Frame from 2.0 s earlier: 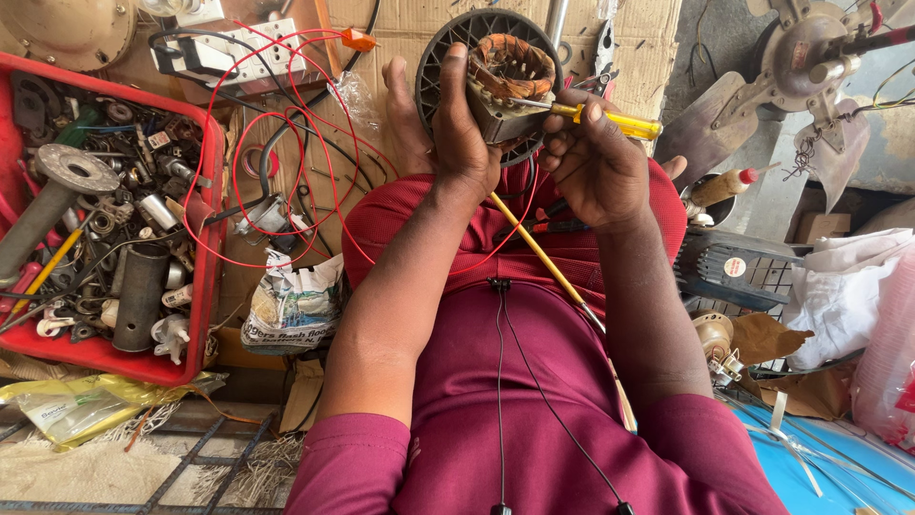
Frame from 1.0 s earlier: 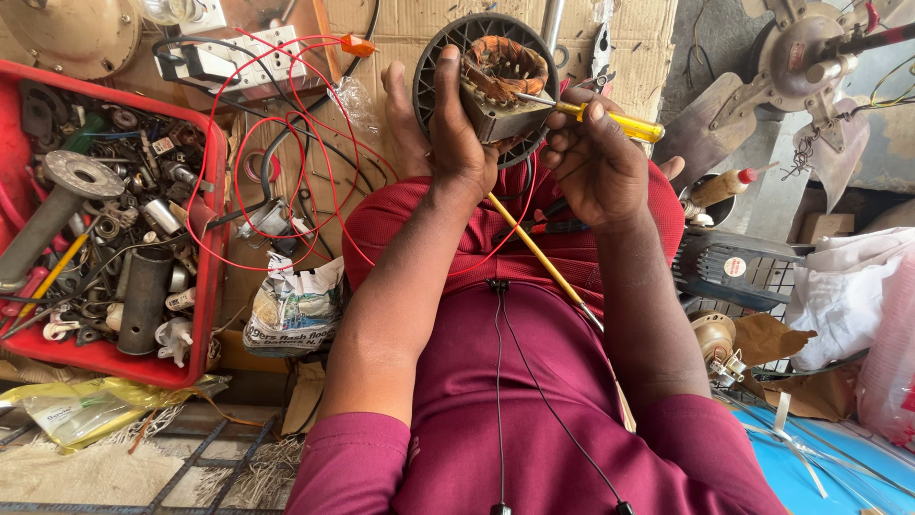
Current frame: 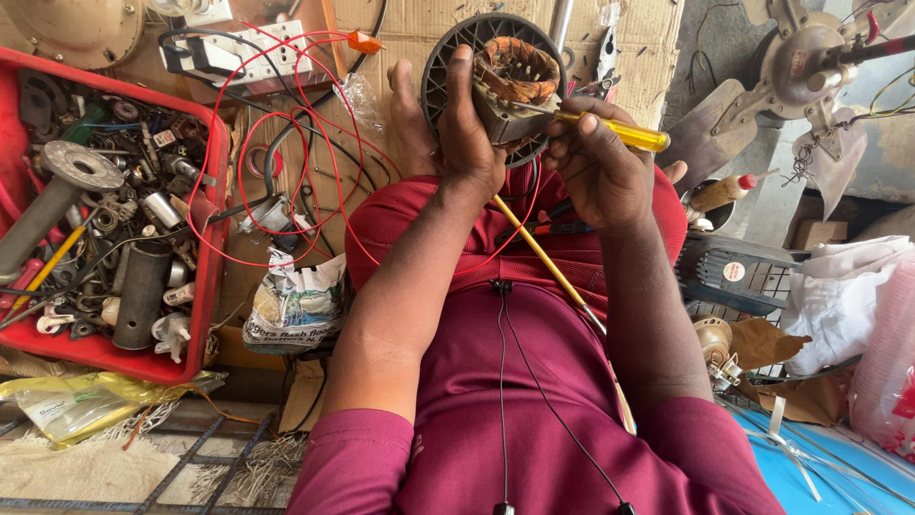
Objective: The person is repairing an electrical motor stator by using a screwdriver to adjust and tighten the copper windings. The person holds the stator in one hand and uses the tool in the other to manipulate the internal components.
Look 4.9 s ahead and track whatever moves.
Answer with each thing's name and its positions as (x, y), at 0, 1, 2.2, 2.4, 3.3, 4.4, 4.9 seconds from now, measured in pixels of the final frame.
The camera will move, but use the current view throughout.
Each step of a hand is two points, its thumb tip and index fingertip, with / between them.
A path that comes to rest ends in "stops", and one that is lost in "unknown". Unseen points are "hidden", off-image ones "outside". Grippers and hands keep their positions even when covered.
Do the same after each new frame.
motor stator with copper windings: (515, 89) (511, 87) (510, 87) (510, 88) (510, 142) (522, 183) (513, 165)
yellow-handled screwdriver: (600, 126) (585, 126) (589, 129) (590, 131) (616, 196) (600, 247) (647, 223)
left hand: (450, 58)/(455, 56) (449, 61)/(404, 59) (481, 62)/(432, 22) (479, 70)/(432, 34) (462, 101)/(480, 82) (499, 166)/(516, 143) (482, 130)/(507, 117)
right hand: (593, 120)/(572, 101) (586, 122)/(566, 104) (597, 124)/(572, 107) (589, 127)/(572, 109) (611, 197)/(597, 184) (573, 247)/(572, 227) (651, 224)/(639, 200)

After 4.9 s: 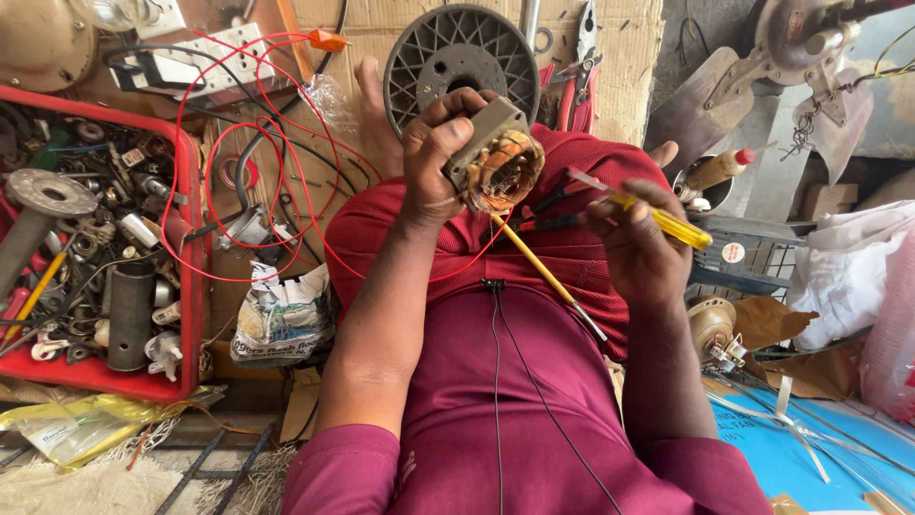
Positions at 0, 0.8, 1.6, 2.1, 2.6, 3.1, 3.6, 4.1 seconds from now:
motor stator with copper windings: (496, 159) (468, 146) (476, 142) (479, 143) (480, 142) (483, 138) stops
yellow-handled screwdriver: (640, 209) (623, 182) (506, 241) (521, 237) (529, 229) (559, 194) hidden hidden
left hand: (461, 125)/(486, 110) (427, 103)/(382, 50) (431, 97)/(383, 47) (436, 99)/(395, 46) (437, 100)/(403, 50) (446, 96)/(480, 81) stops
right hand: (644, 210)/(631, 186) (631, 205)/(639, 148) (471, 238)/(459, 230) (491, 217)/(479, 220) (497, 210)/(486, 212) (509, 180)/(503, 155) (488, 175)/(485, 151) (491, 170)/(489, 155)

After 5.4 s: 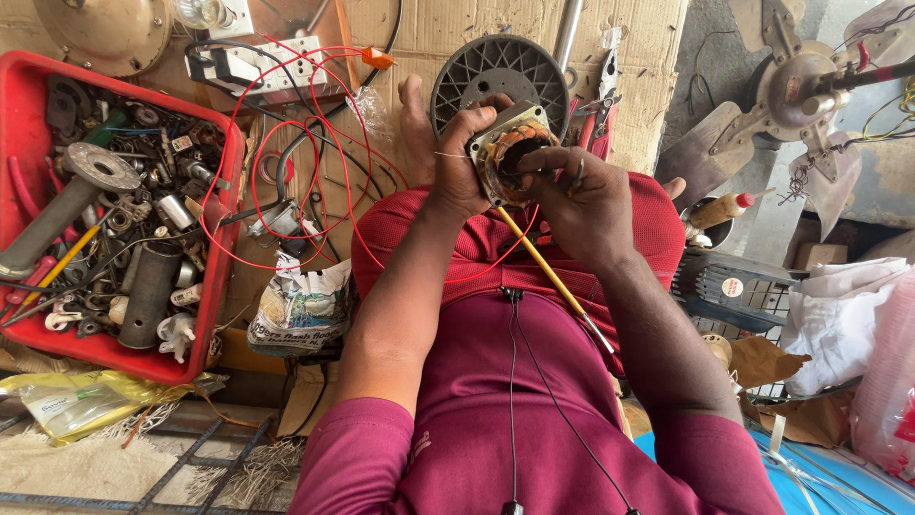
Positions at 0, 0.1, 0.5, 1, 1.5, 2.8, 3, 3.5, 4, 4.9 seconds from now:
motor stator with copper windings: (515, 154) (517, 153) (520, 153) (521, 151) (518, 151) (510, 142) (513, 142) (516, 139) (515, 129) (525, 113)
yellow-handled screwdriver: (572, 189) (575, 190) (581, 190) (578, 192) (578, 190) (573, 208) (586, 193) (595, 193) (548, 218) (583, 220)
left hand: (486, 110)/(514, 104) (487, 109)/(515, 104) (487, 108)/(514, 100) (491, 107)/(521, 101) (489, 107)/(517, 101) (476, 98)/(502, 98) (479, 99)/(503, 94) (479, 95)/(507, 93) (472, 96)/(501, 92) (463, 80)/(470, 66)
right hand: (527, 180)/(526, 165) (531, 180)/(533, 163) (538, 176)/(546, 145) (541, 169)/(548, 145) (538, 170)/(545, 146) (513, 211)/(532, 175) (530, 180)/(539, 168) (535, 195)/(548, 167) (498, 195)/(514, 173) (553, 221)/(577, 172)

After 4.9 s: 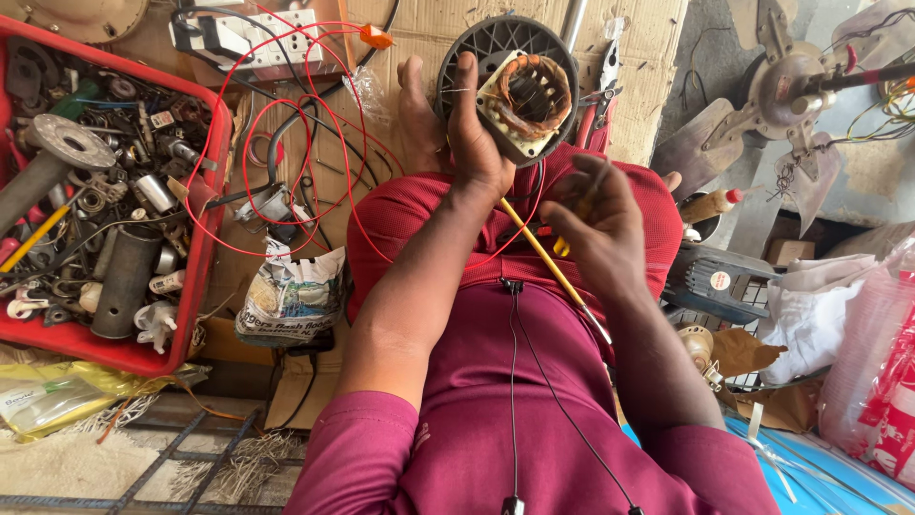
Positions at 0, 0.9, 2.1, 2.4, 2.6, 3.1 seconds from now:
yellow-handled screwdriver: (579, 212) (634, 185) (622, 179) (668, 176) (666, 177) (655, 180)
left hand: (463, 64)/(467, 50) (460, 57)/(490, 46) (458, 59)/(488, 47) (462, 53)/(491, 48) (457, 52)/(480, 43) (442, 51)/(423, 43)
right hand: (549, 212)/(574, 163) (641, 180)/(619, 159) (626, 173)/(605, 160) (688, 170)/(663, 153) (682, 175)/(671, 154) (665, 176)/(661, 156)

